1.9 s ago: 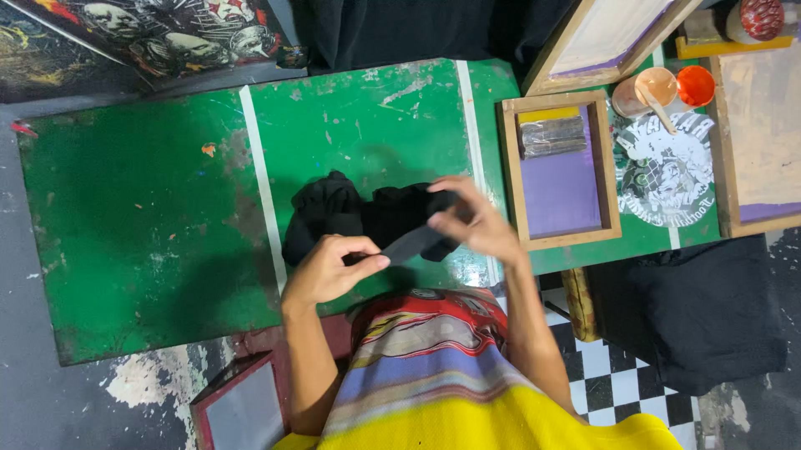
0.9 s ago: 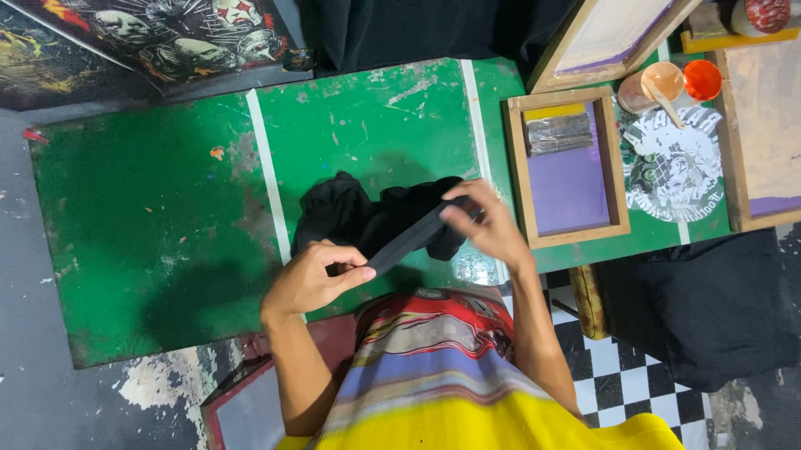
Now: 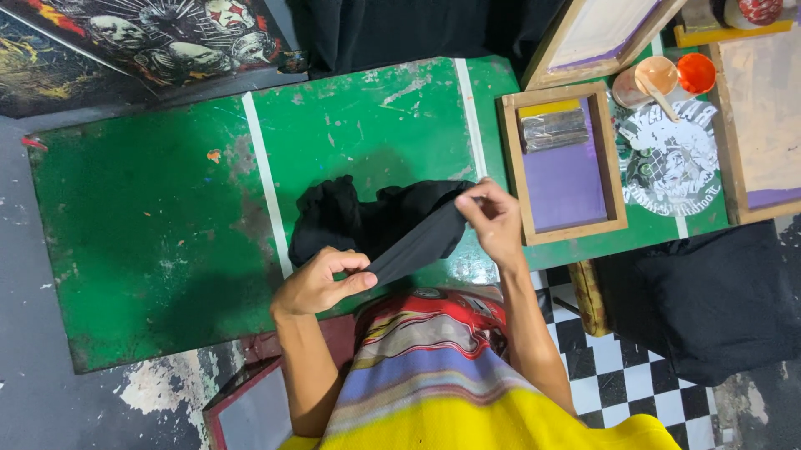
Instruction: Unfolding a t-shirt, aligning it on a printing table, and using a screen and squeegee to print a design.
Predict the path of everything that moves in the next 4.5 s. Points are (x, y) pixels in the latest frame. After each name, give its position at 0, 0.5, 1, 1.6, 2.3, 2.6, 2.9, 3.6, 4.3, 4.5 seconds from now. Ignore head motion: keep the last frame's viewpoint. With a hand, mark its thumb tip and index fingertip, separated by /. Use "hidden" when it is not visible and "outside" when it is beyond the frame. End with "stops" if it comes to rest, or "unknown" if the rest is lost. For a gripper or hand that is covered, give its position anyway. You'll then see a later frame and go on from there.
left hand: (375, 277)/(353, 289) (377, 266)/(365, 289) (351, 282)/(338, 296) (384, 260)/(376, 280) (397, 273)/(371, 290) (395, 273)/(386, 292) (395, 294)/(412, 289) (393, 263)/(377, 284) (393, 283)/(383, 298) (393, 269)/(385, 285)
right hand: (459, 197)/(462, 202) (374, 280)/(373, 246) (455, 219)/(455, 219) (385, 274)/(378, 241) (444, 206)/(449, 214) (461, 189)/(462, 198) (492, 171)/(490, 177) (392, 272)/(403, 260) (462, 191)/(474, 182) (401, 282)/(396, 237)

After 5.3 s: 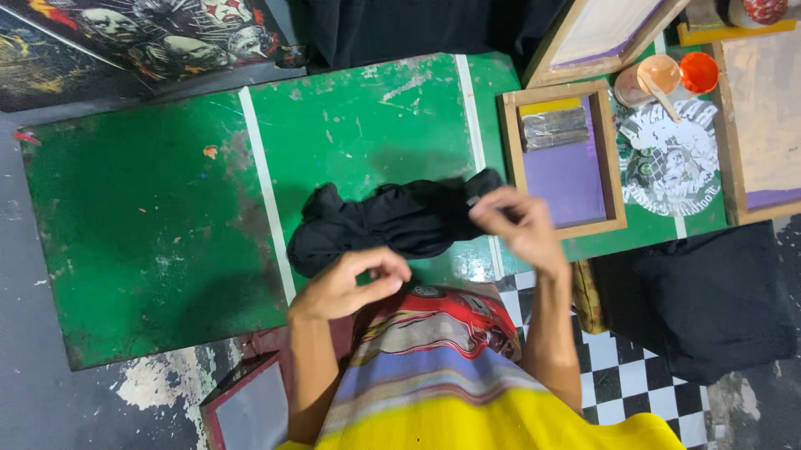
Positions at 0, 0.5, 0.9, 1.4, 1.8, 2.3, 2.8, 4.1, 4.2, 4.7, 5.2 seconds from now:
black t-shirt: (388, 222) (384, 231) (384, 227) (382, 225) (383, 228) (389, 236) (379, 237) (383, 245) (389, 255) (419, 268) (420, 272)
left hand: (398, 283)/(408, 279) (423, 292)/(414, 286) (415, 268)/(413, 271) (404, 258)/(406, 268) (412, 263)/(406, 273) (408, 283)/(392, 295) (406, 268)/(398, 285) (354, 244)/(316, 241) (352, 239)/(312, 241) (396, 245)/(392, 224) (369, 250)/(366, 236)
right hand: (472, 212)/(472, 208) (433, 281)/(419, 265) (452, 258)/(441, 258) (422, 276)/(418, 216) (436, 255)/(439, 253) (486, 205)/(489, 199) (447, 236)/(457, 239) (398, 260)/(409, 224) (428, 258)/(431, 240) (407, 251)/(426, 204) (433, 260)/(420, 248)

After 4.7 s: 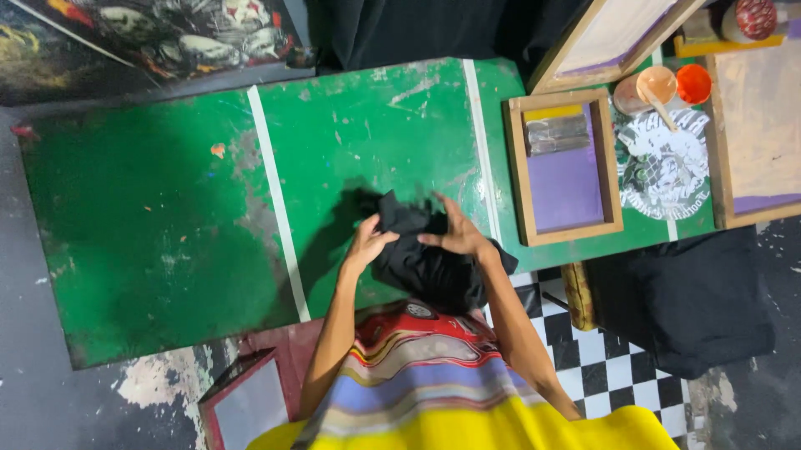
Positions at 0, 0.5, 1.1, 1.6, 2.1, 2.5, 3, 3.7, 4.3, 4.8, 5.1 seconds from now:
black t-shirt: (425, 256) (428, 259) (434, 316) (493, 352) (457, 368) (471, 322) (469, 306) (435, 303) (418, 305) (393, 171) (389, 179)
left hand: (401, 235)/(396, 214) (377, 238)/(373, 224) (405, 298)/(403, 271) (455, 363)/(450, 355) (472, 380)/(453, 338) (427, 304)/(427, 284) (382, 311)/(385, 299) (298, 313)/(301, 297) (299, 322)/(282, 318) (333, 128)/(292, 92) (326, 131)/(305, 118)
right hand: (414, 239)/(431, 192) (442, 246)/(429, 234) (508, 303)/(493, 296) (577, 331)/(561, 305) (478, 359)/(463, 355) (553, 317)/(550, 303) (572, 279)/(572, 274) (559, 255)/(554, 242) (557, 258)/(544, 230) (475, 88)/(516, 65) (432, 144)/(457, 120)

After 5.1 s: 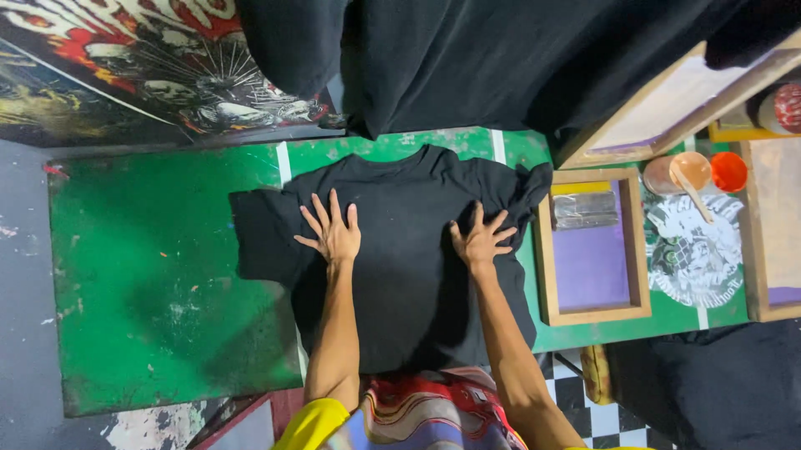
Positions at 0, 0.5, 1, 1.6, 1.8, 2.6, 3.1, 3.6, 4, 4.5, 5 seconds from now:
black t-shirt: (407, 256) (402, 262) (400, 269) (385, 272) (403, 267) (417, 263) (420, 242) (412, 243) (413, 247) (410, 256) (403, 265)
left hand: (351, 208)/(332, 192) (343, 193)/(323, 176) (340, 305)/(329, 298) (329, 338)/(327, 340) (341, 342)/(345, 343) (347, 207)/(343, 191) (348, 173)/(330, 155) (346, 326)/(334, 328) (349, 346)/(344, 348) (330, 343)/(325, 348) (333, 358)/(322, 356)
right hand: (451, 225)/(478, 204) (436, 173)/(450, 150) (331, 184)/(330, 169) (335, 160)/(337, 162) (347, 133)/(361, 140) (455, 189)/(473, 171) (470, 155)/(495, 137) (508, 279)/(531, 271) (504, 320)/(508, 326) (500, 337)/(514, 326) (507, 352)/(515, 359)

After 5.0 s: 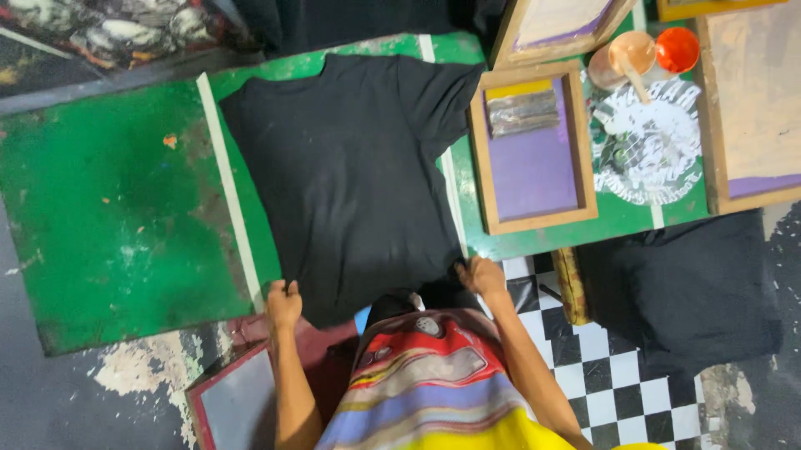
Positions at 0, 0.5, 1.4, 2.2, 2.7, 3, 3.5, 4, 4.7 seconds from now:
black t-shirt: (353, 188) (351, 169) (343, 150) (343, 146) (345, 151) (350, 160) (326, 163) (355, 166) (326, 162)
left hand: (294, 282)/(286, 281) (328, 137)/(326, 130) (342, 43)/(334, 34) (356, 22)/(360, 12) (384, 35)/(385, 23) (408, 64)/(403, 60) (327, 43)/(327, 28) (383, 39)/(382, 33) (324, 72)/(312, 70)
right hand: (458, 265)/(470, 272) (426, 240)/(433, 243) (427, 244)/(427, 248) (432, 237)/(439, 250) (421, 237)/(438, 239) (415, 248)/(428, 250) (408, 263)/(412, 277) (434, 242)/(436, 262) (415, 273)/(418, 264)

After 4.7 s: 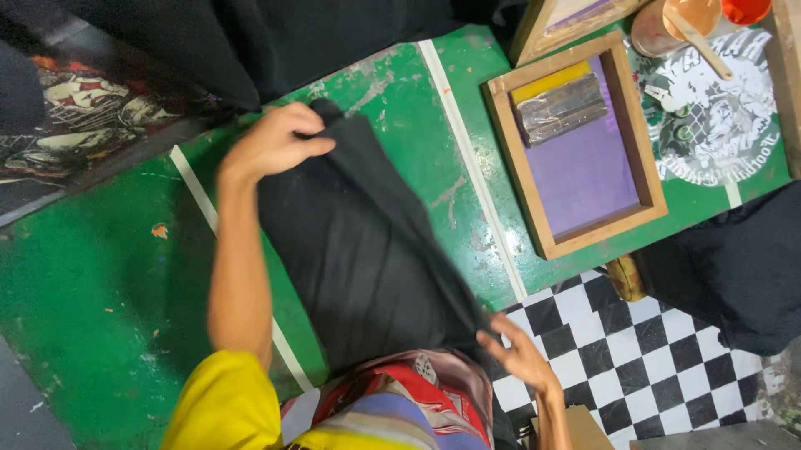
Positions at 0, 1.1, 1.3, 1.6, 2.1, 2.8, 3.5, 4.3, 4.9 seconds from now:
black t-shirt: (357, 244) (371, 209) (371, 218) (364, 222) (346, 225) (340, 218) (342, 215) (354, 204) (354, 204)
left hand: (332, 147)/(318, 147) (406, 65)/(400, 62) (407, 65)/(396, 68) (369, 103)/(358, 83) (265, 172)/(242, 154) (277, 196)/(248, 176) (323, 330)/(312, 334) (451, 255)/(439, 236) (550, 179)/(530, 184)
right hand: (480, 337)/(477, 317) (497, 299)/(503, 311) (489, 302)/(506, 312) (453, 238)/(467, 228) (376, 165)/(385, 132) (383, 172)/(394, 138) (456, 259)/(469, 264) (593, 197)/(596, 193) (649, 150)/(672, 123)

